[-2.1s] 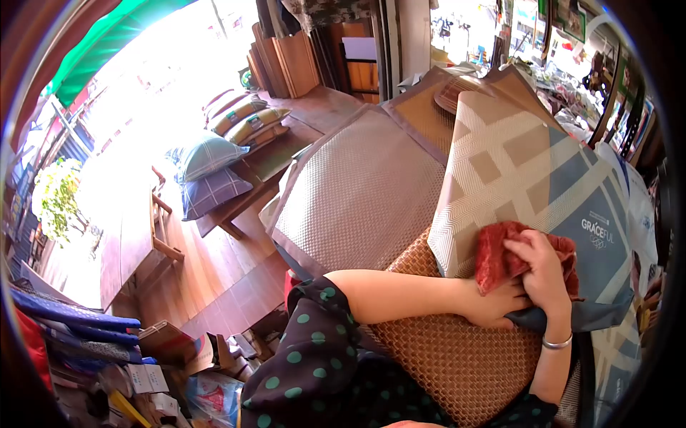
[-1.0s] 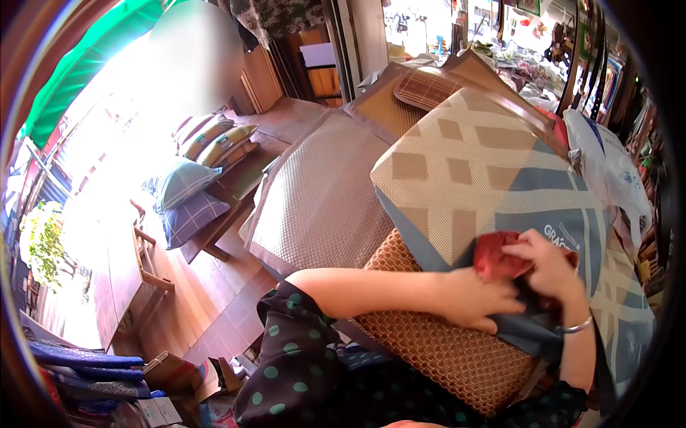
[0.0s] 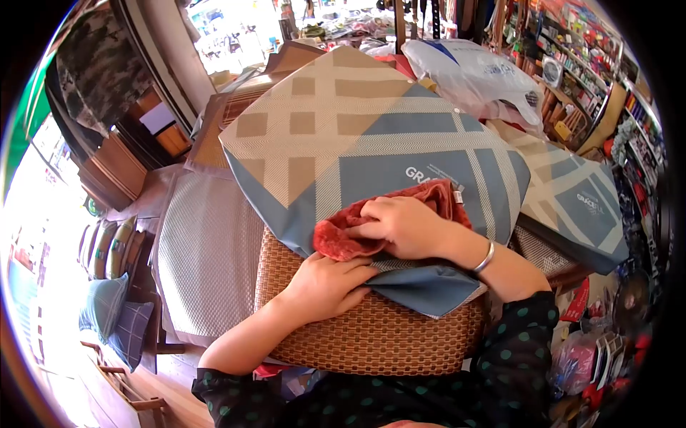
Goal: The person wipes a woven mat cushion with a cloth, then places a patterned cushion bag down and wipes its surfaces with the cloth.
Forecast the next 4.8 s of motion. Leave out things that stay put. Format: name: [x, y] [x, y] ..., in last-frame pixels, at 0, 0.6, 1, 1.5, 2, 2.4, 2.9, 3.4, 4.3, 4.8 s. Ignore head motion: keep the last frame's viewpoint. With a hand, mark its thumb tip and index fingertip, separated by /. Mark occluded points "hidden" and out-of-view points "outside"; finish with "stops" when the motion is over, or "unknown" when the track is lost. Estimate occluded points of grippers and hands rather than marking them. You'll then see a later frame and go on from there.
red cleaning cloth: [388, 217] [385, 229] [401, 258] [404, 265] [397, 251] [416, 181] [453, 148] [411, 207] [462, 252] [450, 274]
blue and beige patterned GRACEFUL bag: [375, 166] [368, 177] [365, 185] [357, 200] [360, 190] [347, 194] [351, 196] [338, 211] [339, 220] [347, 228]
left hand: [363, 294]/[376, 269] [315, 291]/[327, 280] [293, 286]/[312, 272] [320, 324]/[344, 302] [286, 303]/[309, 294] [288, 307]/[305, 296] [289, 305]/[306, 299] [294, 300]/[301, 296] [288, 303]/[295, 298] [280, 305]/[276, 300]
right hand: [385, 222]/[360, 216] [390, 226]/[363, 224] [404, 273]/[378, 280] [415, 270]/[379, 272] [410, 249]/[373, 253] [423, 188]/[396, 181] [444, 151]/[427, 140] [410, 225]/[384, 221] [466, 269]/[459, 271] [448, 291]/[447, 285]

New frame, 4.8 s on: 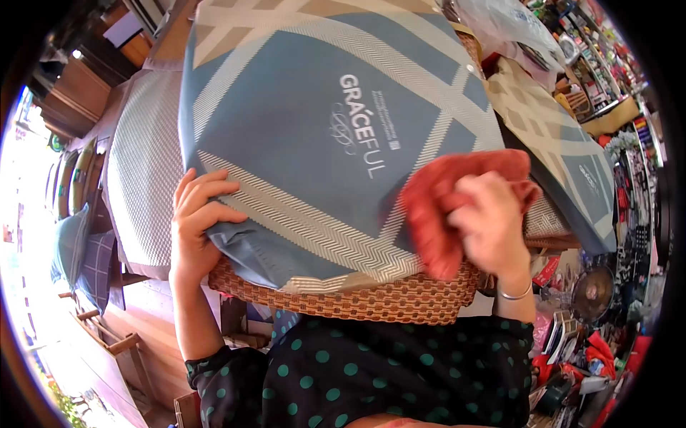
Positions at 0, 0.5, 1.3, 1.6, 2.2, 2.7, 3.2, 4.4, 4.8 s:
red cleaning cloth: [463, 203] [475, 213] [401, 199] [443, 71] [411, 117] [424, 111] [448, 115] [426, 48] [387, 59]
blue and beige patterned GRACEFUL bag: [338, 123] [339, 122] [340, 93] [326, 93] [258, 96] [255, 87] [246, 79] [260, 73] [257, 72]
left hand: [242, 222]/[238, 216] [238, 217]/[232, 210] [243, 223]/[250, 220] [246, 229]/[252, 229] [119, 180]/[124, 169] [306, 286]/[317, 225] [276, 257]/[281, 207] [310, 178]/[312, 121] [310, 184]/[321, 129]
right hand: [458, 224]/[460, 217] [472, 230]/[471, 226] [385, 213]/[372, 214] [422, 79]/[408, 74] [392, 127]/[378, 123] [404, 104]/[398, 99] [428, 116]/[421, 109] [402, 40]/[393, 36] [369, 47]/[355, 46]

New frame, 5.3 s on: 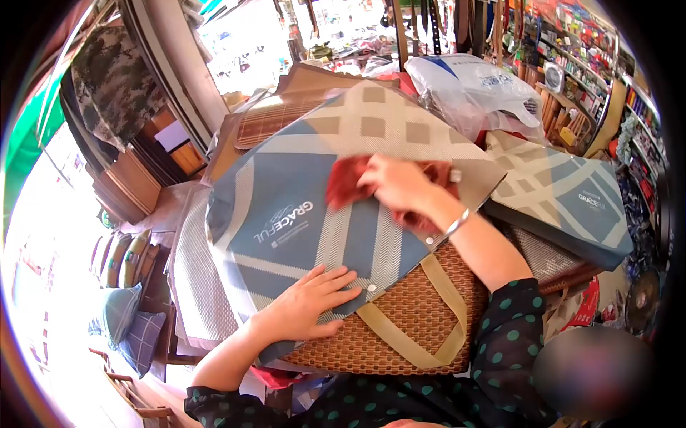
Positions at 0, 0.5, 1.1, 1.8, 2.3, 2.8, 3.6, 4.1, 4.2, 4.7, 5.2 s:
red cleaning cloth: [390, 188] [375, 187] [404, 182] [402, 162] [407, 156] [403, 159] [353, 240] [362, 227] [363, 220] [360, 231] [361, 223]
blue and beige patterned GRACEFUL bag: [343, 203] [347, 190] [363, 208] [367, 209] [368, 221] stops
left hand: [338, 321]/[358, 285] [375, 293]/[388, 258] [374, 330]/[397, 295] [374, 326]/[396, 298] [412, 304]/[407, 296] [413, 304]/[408, 296] [415, 310]/[411, 300] [415, 308]/[411, 300] [415, 309]/[411, 301] [414, 308]/[411, 300] [415, 300]/[413, 292]
right hand: [375, 186]/[365, 187] [363, 188]/[354, 188] [400, 182]/[385, 180] [385, 166]/[374, 159] [389, 160]/[378, 152] [386, 159]/[376, 152] [353, 249]/[336, 249] [360, 232]/[344, 228] [361, 220]/[346, 216] [357, 241]/[341, 238] [359, 232]/[345, 230]

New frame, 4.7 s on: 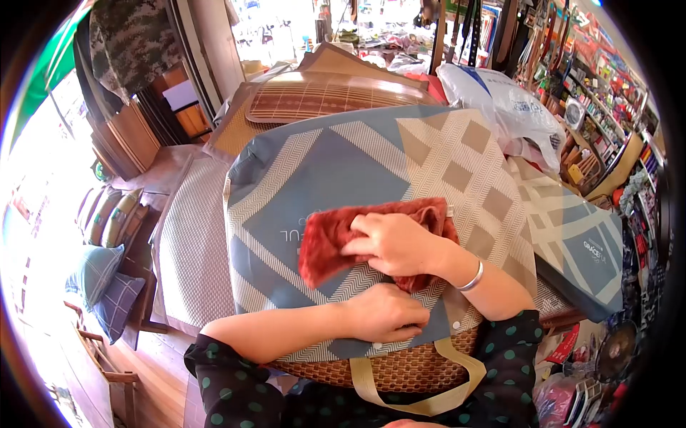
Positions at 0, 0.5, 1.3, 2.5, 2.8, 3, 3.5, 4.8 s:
red cleaning cloth: [375, 241] [377, 232] [434, 169] [419, 186] [378, 237] [382, 236] [391, 273] [335, 179]
left hand: [417, 332]/[415, 323] [420, 323]/[419, 315] [419, 325]/[420, 316] [418, 308]/[433, 295] [402, 276]/[418, 228] [399, 290]/[421, 254] [399, 311]/[422, 287] [361, 214]/[372, 192]
right hand: [370, 251]/[353, 245] [373, 241]/[359, 236] [417, 168]/[407, 158] [411, 186]/[398, 172] [423, 167]/[415, 151] [426, 177]/[419, 163] [430, 173]/[426, 156] [431, 174]/[429, 157]

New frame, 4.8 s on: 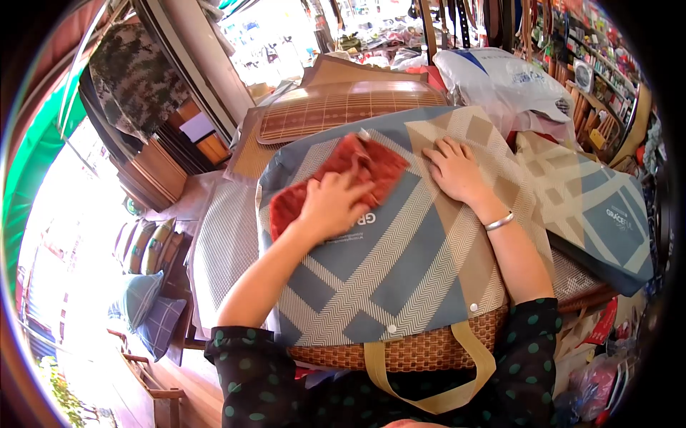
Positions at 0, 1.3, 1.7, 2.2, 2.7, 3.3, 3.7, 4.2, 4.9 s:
red cleaning cloth: [337, 186] [395, 268] [353, 215] [340, 201] [332, 197] [337, 217] [317, 235] [308, 243] [331, 257]
left hand: [365, 215]/[373, 193] [402, 293]/[424, 278] [375, 244]/[388, 223] [367, 230]/[379, 209] [362, 224]/[371, 203] [363, 246]/[376, 224] [332, 263]/[345, 242] [319, 268]/[331, 246] [358, 302]/[379, 282]

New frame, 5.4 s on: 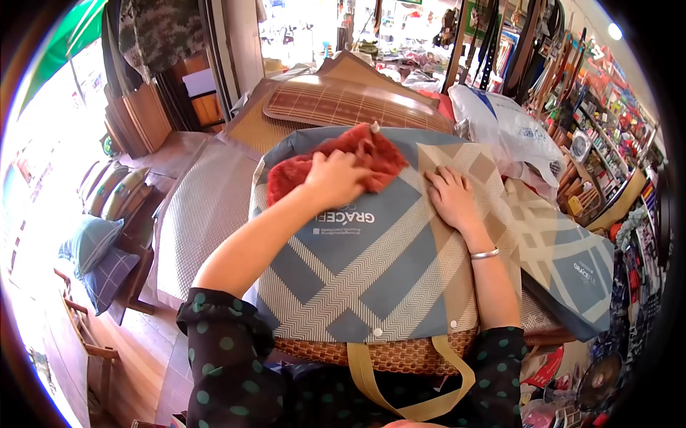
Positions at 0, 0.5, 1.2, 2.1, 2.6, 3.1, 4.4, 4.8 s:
red cleaning cloth: [338, 167] [351, 146] [358, 195] [367, 220] [369, 228] [351, 194] [401, 175] [432, 145]
blue and beige patterned GRACEFUL bag: [384, 234] [384, 234] [384, 234] [384, 234] [373, 223] [383, 202] [397, 209] [378, 211]
left hand: [369, 202]/[380, 189] [375, 166]/[380, 149] [363, 204]/[374, 190] [373, 231]/[391, 223] [378, 240]/[390, 232] [366, 215]/[381, 207] [394, 281]/[419, 255] [395, 281]/[418, 257]
right hand: [432, 192]/[431, 174] [431, 193]/[429, 177] [431, 193]/[428, 177] [535, 304]/[467, 231] [584, 375]/[580, 322] [565, 396]/[554, 353] [417, 188]/[406, 162] [425, 163]/[433, 152]

